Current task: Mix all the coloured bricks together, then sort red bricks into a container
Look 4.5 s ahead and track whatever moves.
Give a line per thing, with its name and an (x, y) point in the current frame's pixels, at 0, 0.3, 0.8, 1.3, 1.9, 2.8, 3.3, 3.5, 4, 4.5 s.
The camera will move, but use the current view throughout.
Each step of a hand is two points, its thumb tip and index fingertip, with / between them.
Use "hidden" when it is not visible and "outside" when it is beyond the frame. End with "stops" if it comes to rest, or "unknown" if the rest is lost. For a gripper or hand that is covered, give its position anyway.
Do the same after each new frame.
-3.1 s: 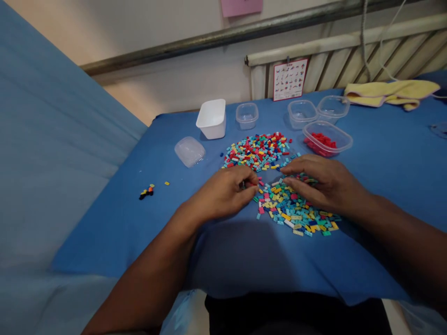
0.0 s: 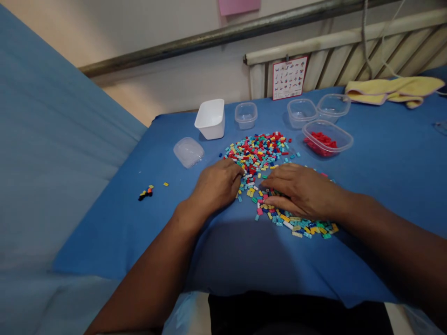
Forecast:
left hand: (240, 176)/(243, 179) (244, 177)/(247, 180) (247, 178)/(244, 183) (245, 178)/(248, 179) (253, 185)/(257, 182) (254, 191)/(258, 190) (258, 195)/(261, 197) (258, 196)/(262, 196) (256, 188)/(260, 183) (262, 193)/(263, 195)
right hand: (262, 205)/(257, 191) (262, 204)/(256, 193) (264, 207)/(258, 199) (265, 217)/(261, 207) (269, 196)/(261, 192) (267, 200)/(266, 201) (266, 200)/(267, 201) (267, 200)/(267, 200) (268, 194)/(266, 191) (270, 189)/(266, 190)

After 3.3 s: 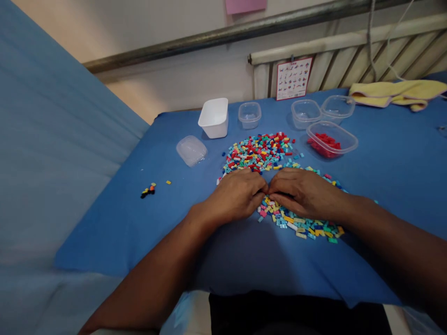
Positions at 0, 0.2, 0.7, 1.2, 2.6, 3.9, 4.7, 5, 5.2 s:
small red brick: (266, 193) (266, 189) hidden hidden (280, 171) (277, 179) (270, 179) (273, 181) (276, 180)
left hand: (262, 194)/(264, 196) (261, 196)/(265, 195) (259, 187)/(264, 183) (266, 192)/(266, 195) (262, 180)/(260, 170) (257, 180)/(259, 180) (265, 181)/(266, 179) (274, 183)/(271, 179) (277, 182)/(272, 180)
right hand: (270, 200)/(270, 200) (271, 200)/(271, 200) (272, 193)/(270, 191) (274, 188)/(270, 189) (280, 176)/(277, 172) (278, 184)/(275, 184) (276, 187)/(271, 186) (277, 187)/(274, 187) (277, 186)/(274, 178)

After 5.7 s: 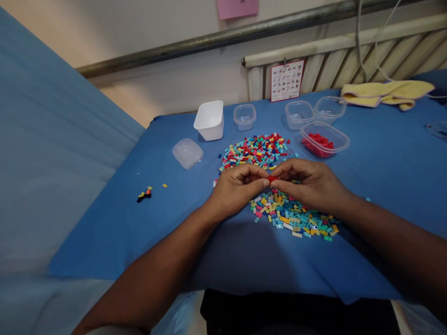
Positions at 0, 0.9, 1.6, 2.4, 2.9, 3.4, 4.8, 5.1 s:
small red brick: (272, 179) (335, 124) hidden hidden hidden hidden hidden hidden
left hand: (274, 184)/(269, 181) (260, 172)/(264, 169) (237, 164)/(240, 164) (227, 188)/(234, 188) (235, 189)/(241, 189) (237, 189)/(240, 189) stops
right hand: (271, 186)/(271, 181) (334, 129)/(335, 126) (341, 132)/(332, 131) (300, 169)/(294, 168) (298, 172)/(292, 170) (296, 175)/(291, 175) (290, 181)/(285, 179) (290, 181)/(284, 179)

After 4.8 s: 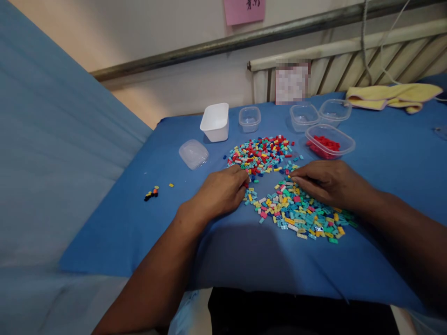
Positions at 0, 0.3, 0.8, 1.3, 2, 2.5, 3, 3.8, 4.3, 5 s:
small red brick: hidden hidden hidden hidden (275, 182) (276, 181) (277, 184) (276, 185) (278, 186) (341, 132)
left hand: (243, 187)/(245, 187) (245, 187)/(246, 190) (235, 180)/(238, 181) (237, 187)/(238, 189) (281, 188)/(277, 189) (281, 186)/(282, 185) (280, 186)/(275, 183) (277, 185)/(274, 181) (279, 185)/(275, 180) (242, 160)/(245, 158)
right hand: (296, 182)/(290, 180) (295, 182)/(290, 180) (295, 182)/(290, 180) (295, 182)/(289, 181) (281, 193)/(274, 185) (280, 187)/(275, 182) (283, 187)/(276, 185) (287, 184)/(280, 184) (282, 186)/(275, 188) (345, 135)/(339, 130)

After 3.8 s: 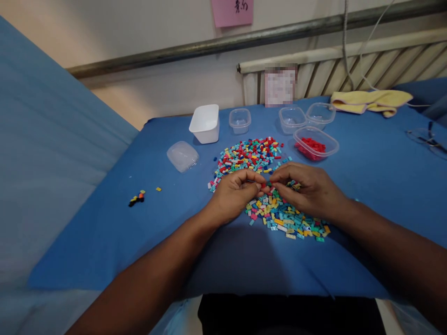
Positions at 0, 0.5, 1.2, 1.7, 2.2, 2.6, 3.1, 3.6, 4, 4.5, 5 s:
pile of mixed coloured bricks: (271, 187) (271, 187) (271, 187) (271, 187) (271, 187) (271, 187) (277, 190) (275, 187) (276, 187) (278, 188) (280, 190)
small red brick: (266, 188) (268, 189) (326, 135) hidden hidden hidden hidden hidden hidden hidden hidden
left hand: (266, 188)/(264, 184) (269, 188)/(264, 182) (232, 163)/(235, 162) (208, 175)/(209, 176) (222, 188)/(224, 188) (232, 179)/(237, 181) (239, 177)/(242, 180) (277, 222)/(276, 187) (291, 258)/(298, 207) (301, 256)/(306, 207) (308, 253)/(307, 203)
right hand: (276, 186)/(270, 187) (271, 189)/(264, 191) (330, 138)/(325, 134) (331, 142)/(326, 136) (353, 130)/(345, 138) (354, 129)/(345, 140) (351, 129)/(343, 140) (350, 129)/(342, 140) (350, 129)/(341, 140) (353, 127)/(343, 139) (312, 155)/(319, 169)

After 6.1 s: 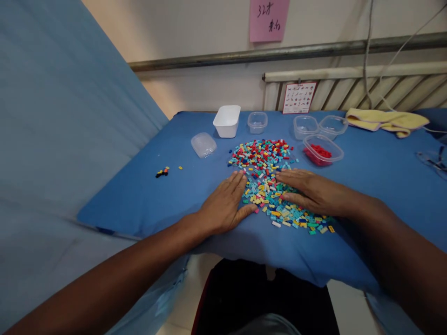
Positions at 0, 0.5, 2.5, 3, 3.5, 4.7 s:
right hand: (283, 197)/(273, 185) (271, 184)/(262, 185) (270, 172)/(273, 175) (268, 178)/(259, 180) (273, 173)/(269, 175) (275, 168)/(269, 163)

